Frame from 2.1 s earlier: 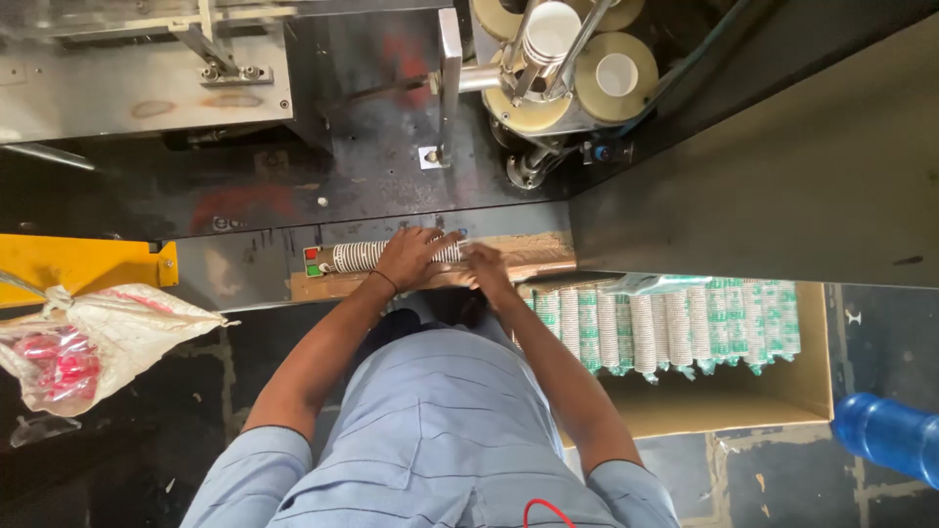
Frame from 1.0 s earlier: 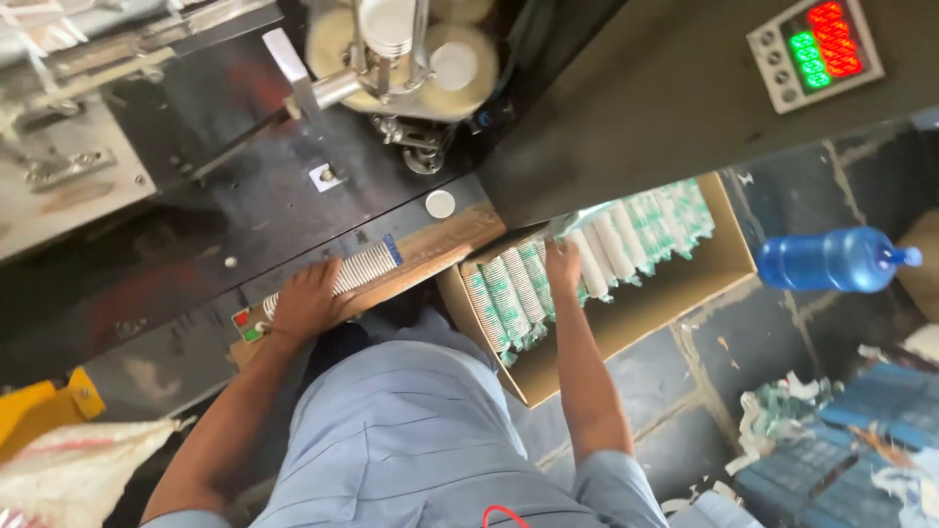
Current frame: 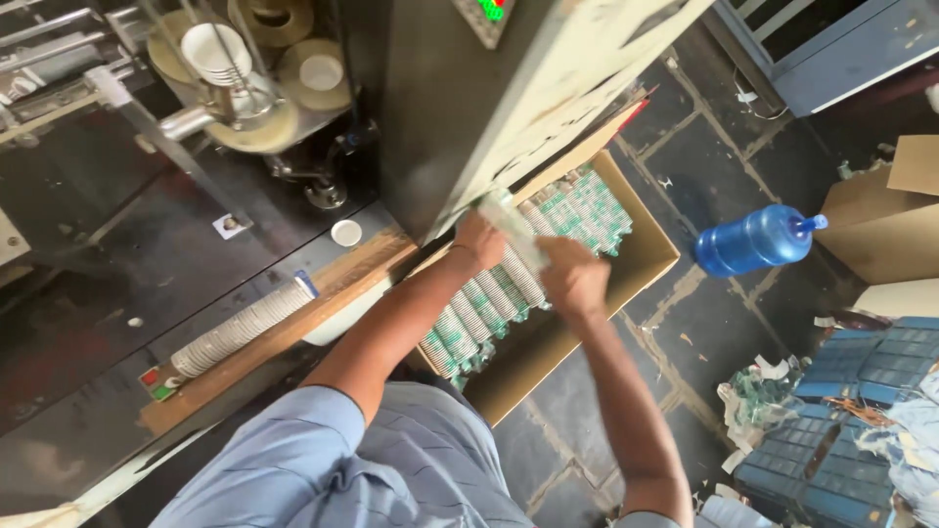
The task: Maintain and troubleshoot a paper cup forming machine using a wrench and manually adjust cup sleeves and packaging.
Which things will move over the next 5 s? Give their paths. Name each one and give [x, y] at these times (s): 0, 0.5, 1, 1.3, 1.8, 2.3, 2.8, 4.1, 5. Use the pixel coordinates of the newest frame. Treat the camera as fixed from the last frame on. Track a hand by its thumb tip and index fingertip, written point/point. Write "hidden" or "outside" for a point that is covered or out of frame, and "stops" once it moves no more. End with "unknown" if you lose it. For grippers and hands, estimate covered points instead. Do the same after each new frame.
stack of nested paper cups: [242, 327] [242, 327] [242, 327] [242, 327] [242, 327] [242, 327] [242, 327] [247, 376] [312, 336]
clear green-printed plastic sleeve: [516, 235] [456, 349] [303, 395] [285, 417] [275, 421] [270, 473] [274, 455] [240, 408] [296, 380]
left hand: [494, 235]/[497, 230] [441, 343]/[443, 298] [282, 398]/[281, 379] [269, 423]/[267, 413] [239, 419]/[248, 400] [241, 432]/[253, 426] [235, 430]/[248, 433] [216, 367]/[229, 359] [295, 380]/[290, 341]
right hand: [546, 265]/[540, 243] [439, 319]/[443, 307] [298, 390]/[293, 380] [288, 415]/[272, 396] [261, 391]/[290, 391] [242, 459]/[263, 461] [254, 434]/[236, 419] [253, 382]/[259, 381] [339, 254]/[326, 266]

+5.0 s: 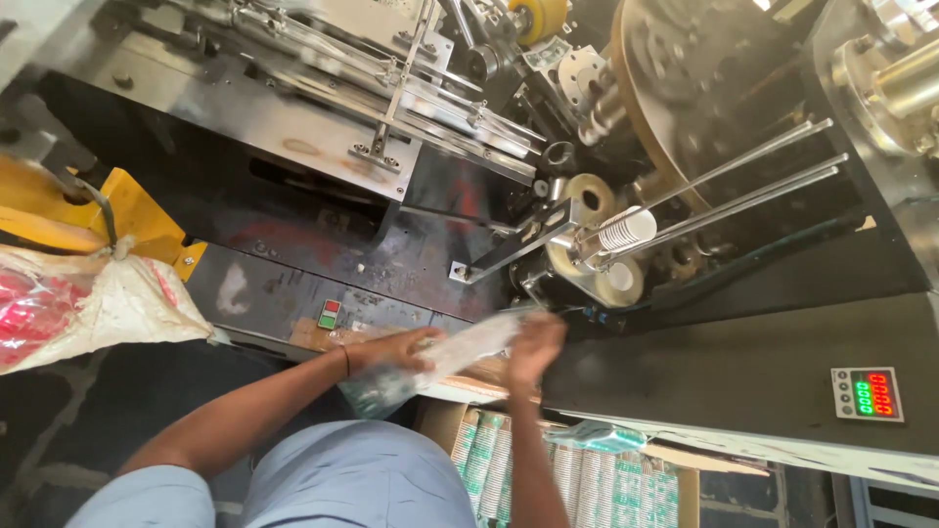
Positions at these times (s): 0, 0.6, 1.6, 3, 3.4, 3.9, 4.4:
stack of nested paper cups: [462, 348] [424, 386] [441, 409] [406, 399] [396, 379] [525, 517] [527, 473]
clear green-printed plastic sleeve: [433, 362] [431, 381] [443, 404] [407, 399] [396, 379] [525, 517] [527, 473]
left hand: [431, 361]/[440, 336] [436, 375]/[446, 361] [432, 355]/[439, 353] [372, 367]/[365, 364] [380, 352]/[397, 343] [422, 358]/[443, 326] [425, 361]/[438, 320]
right hand: [553, 324]/[537, 322] [475, 363]/[481, 356] [452, 338]/[438, 358] [364, 391]/[391, 349] [366, 382]/[389, 341] outside outside

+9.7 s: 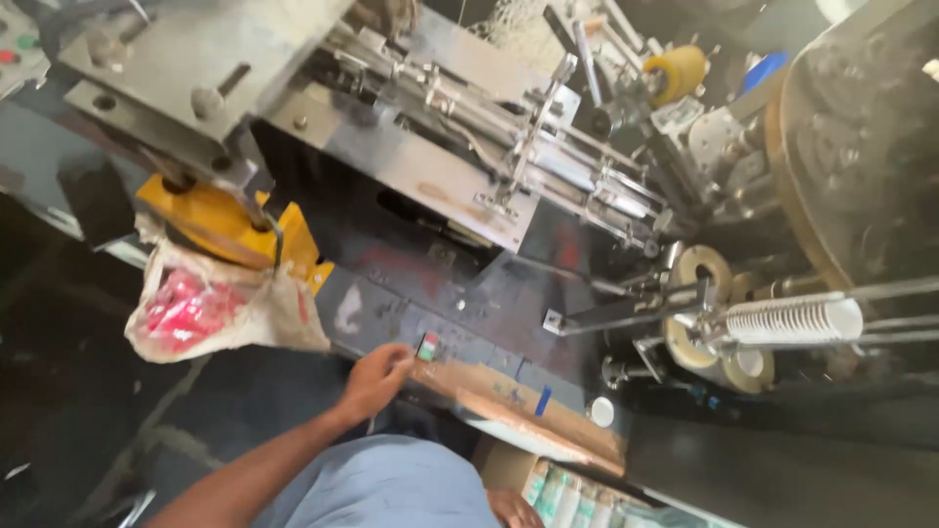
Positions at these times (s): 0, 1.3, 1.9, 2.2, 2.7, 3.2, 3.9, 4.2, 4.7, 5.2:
small white chalk-like stick: [459, 305] [501, 270] [470, 274] [454, 276] [427, 280] [407, 295] [407, 291] [427, 281] [468, 283] [478, 278]
left hand: [405, 361]/[403, 353] [458, 305]/[456, 298] [455, 304]/[452, 300] [455, 300]/[453, 298] [405, 285]/[406, 288] [391, 307]/[391, 311] [392, 307]/[392, 309] [411, 296]/[412, 297] [446, 306]/[452, 311] [464, 314]/[470, 306]
right hand: [496, 497]/[486, 488] [485, 359]/[498, 356] [483, 359]/[494, 357] [482, 363]/[493, 362] [466, 342]/[477, 335] [447, 326]/[449, 306] [447, 328]/[454, 307] [459, 320]/[464, 297] [458, 309]/[456, 303] [461, 315]/[469, 304]

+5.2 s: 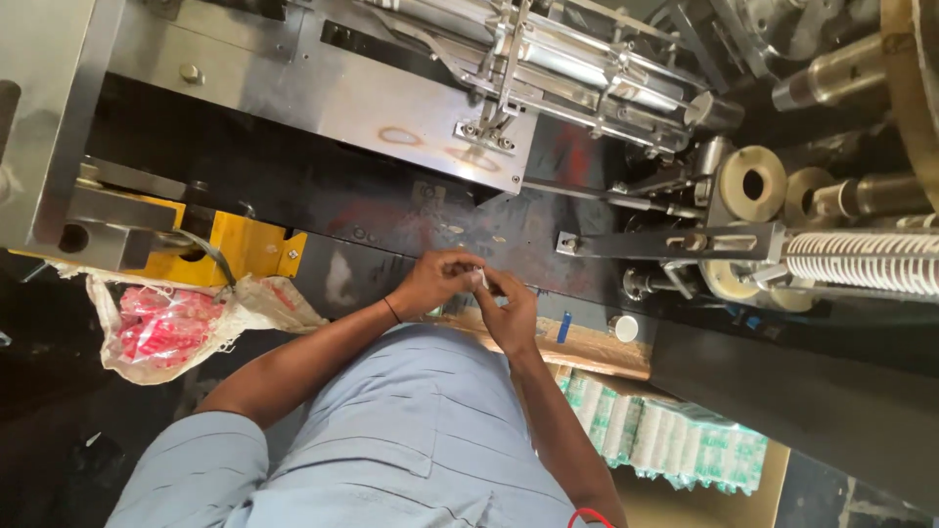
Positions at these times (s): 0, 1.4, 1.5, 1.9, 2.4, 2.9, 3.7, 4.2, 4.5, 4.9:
small white chalk-like stick: [481, 277] [476, 276] [472, 278] [467, 278] [473, 286] [487, 289] [481, 291] [451, 272] [487, 252] [473, 258]
left hand: [477, 279]/[483, 267] [466, 273]/[466, 267] [464, 275]/[466, 269] [460, 277]/[466, 273] [467, 283]/[471, 283] [480, 290]/[481, 289] [480, 289]/[484, 283] [448, 282]/[450, 280] [382, 259]/[380, 256] [383, 263]/[380, 260]
right hand: [473, 282]/[480, 267] [479, 281]/[476, 273] [477, 282]/[473, 276] [472, 283]/[472, 279] [481, 292]/[479, 288] [490, 291]/[488, 294] [490, 292]/[482, 288] [468, 277]/[466, 277] [498, 268]/[493, 252] [480, 267]/[482, 265]

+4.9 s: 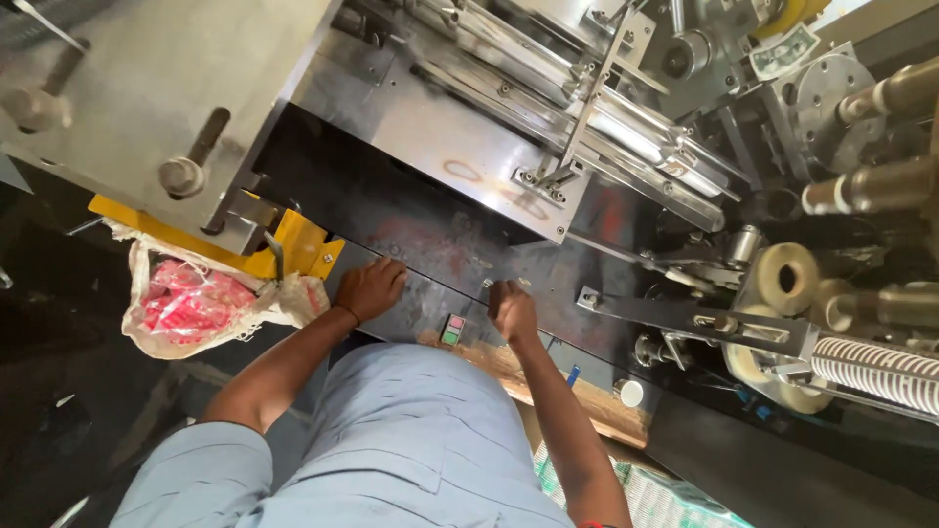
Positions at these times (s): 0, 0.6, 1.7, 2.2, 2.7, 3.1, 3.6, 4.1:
right hand: [495, 293]/[497, 292] [486, 292]/[488, 292] [491, 283]/[485, 278] [493, 290]/[483, 278] [493, 292]/[482, 281] [488, 287]/[480, 279] [493, 290]/[482, 282] [481, 300]/[482, 300]

